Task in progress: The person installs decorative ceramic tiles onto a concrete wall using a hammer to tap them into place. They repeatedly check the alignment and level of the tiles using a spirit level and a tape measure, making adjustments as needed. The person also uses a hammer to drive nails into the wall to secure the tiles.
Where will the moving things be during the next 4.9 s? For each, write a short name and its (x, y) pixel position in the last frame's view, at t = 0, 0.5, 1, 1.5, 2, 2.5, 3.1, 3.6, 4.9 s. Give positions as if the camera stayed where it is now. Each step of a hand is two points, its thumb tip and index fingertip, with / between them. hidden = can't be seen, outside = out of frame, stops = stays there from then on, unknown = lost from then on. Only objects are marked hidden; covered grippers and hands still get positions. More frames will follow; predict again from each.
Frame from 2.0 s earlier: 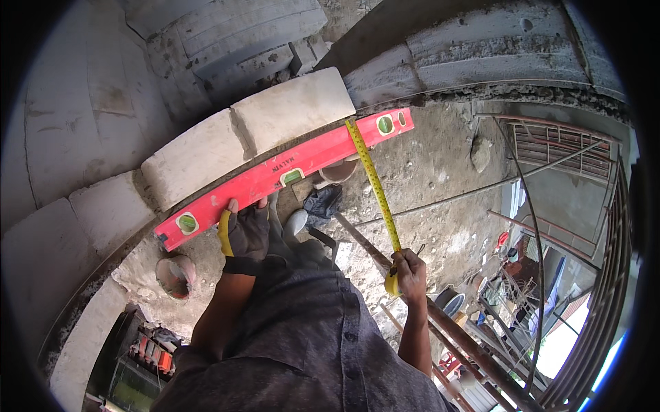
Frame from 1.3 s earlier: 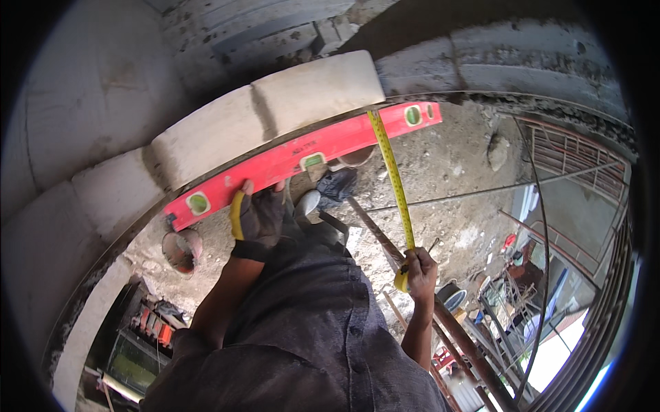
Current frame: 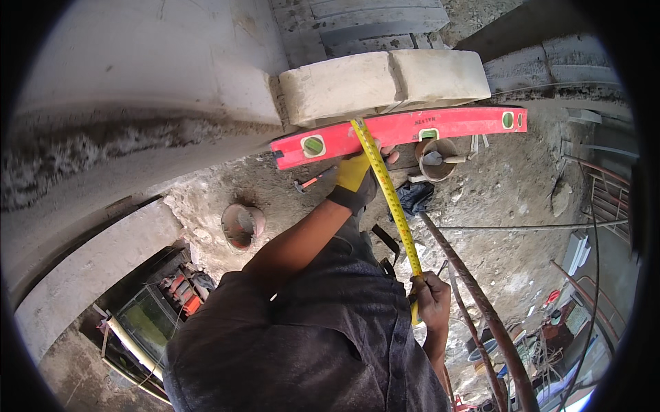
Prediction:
red spirit level: (404, 127) (407, 121) (405, 123) (407, 123) (345, 202) (334, 201) (347, 185) stops
yellow tape measure: (401, 225) (354, 227) (348, 224) (379, 235) (409, 265) (381, 228) (376, 243) (369, 247) (369, 247)
left hand: (373, 143)/(374, 140) (367, 140)/(383, 129) (361, 139)/(388, 128) (380, 143)/(383, 134) (344, 211)/(342, 202) (329, 191)/(330, 195) (325, 208)/(325, 203) (251, 267)/(246, 266) (281, 304)/(276, 297)
right hand: (420, 280)/(413, 284) (374, 280)/(369, 282) (365, 278)/(360, 278) (376, 292)/(367, 292) (396, 290)/(382, 274) (364, 244)/(375, 246) (351, 241)/(362, 245) (322, 256)/(324, 251) (262, 176)/(260, 172)

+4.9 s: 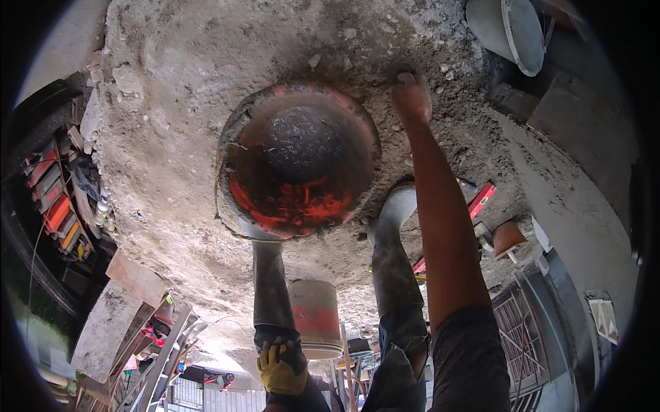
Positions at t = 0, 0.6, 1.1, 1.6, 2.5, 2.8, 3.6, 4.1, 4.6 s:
orange-handled claw hammer: (466, 187) (466, 187) (466, 187) (466, 187) (466, 187) (466, 187) (490, 351) hidden hidden
left hand: (302, 361)/(287, 343) (297, 361)/(286, 342) (297, 359)/(285, 340) (297, 355)/(289, 340) (267, 343)/(256, 321) (283, 344)/(280, 326) (565, 372)/(576, 363) unknown
right hand: (394, 84)/(396, 75) (375, 140)/(376, 132) (435, 93)/(439, 85) (397, 100)/(400, 95) (391, 234)/(385, 236) (445, 185)/(455, 175) (474, 348)/(467, 348) unknown

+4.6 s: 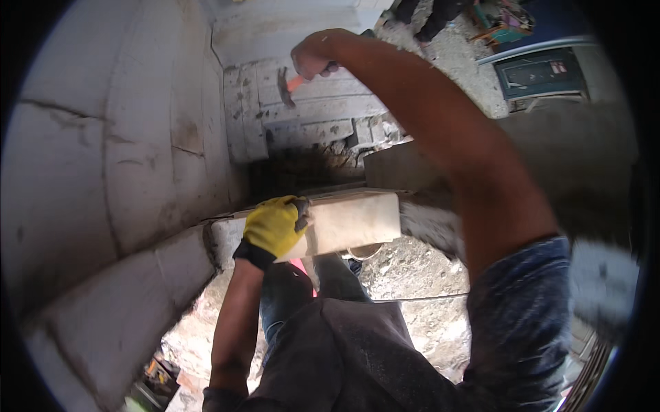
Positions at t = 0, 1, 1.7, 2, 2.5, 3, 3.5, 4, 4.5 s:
orange-handled claw hammer: (297, 81) (317, 163) (315, 162) (317, 166) (306, 165) (268, 171) (263, 168) (275, 178) (278, 185)
left hand: (310, 220)/(305, 204) (311, 230)/(309, 219) (309, 228)/(311, 215) (311, 227)/(311, 217) (308, 226)/(309, 217) (309, 217)/(307, 209) (310, 223)/(312, 213) stops
right hand: (308, 75)/(318, 74) (353, 172)/(341, 168) (349, 171)/(339, 166) (352, 175)/(341, 171) (340, 173)/(329, 169) (299, 184)/(286, 179) (301, 182)/(286, 173) (308, 191)/(298, 186) (313, 194)/(302, 188)

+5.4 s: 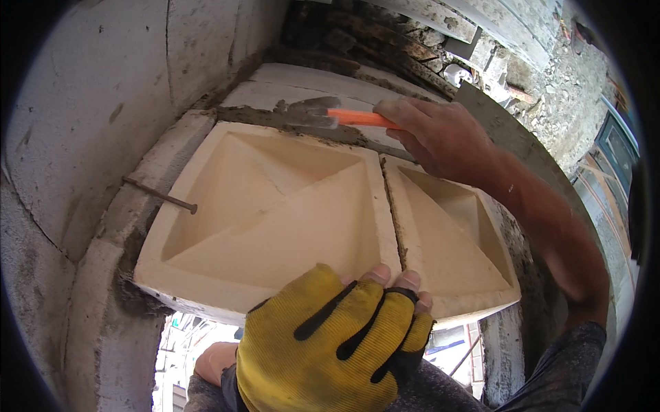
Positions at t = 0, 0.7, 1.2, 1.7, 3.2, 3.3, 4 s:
orange-handled claw hammer: (356, 117) (364, 119) (485, 160) (468, 161) (460, 161) (464, 158) (458, 163)
left hand: (396, 334)/(416, 308) (394, 331)/(412, 312) (395, 310)/(406, 313) (394, 316)/(403, 309) (395, 318)/(405, 311) (396, 318)/(405, 311) (387, 315)/(396, 303)
right hand: (403, 137)/(385, 113) (399, 134)/(383, 114) (501, 178)/(505, 165) (477, 178)/(483, 166) (474, 178)/(480, 167) stops

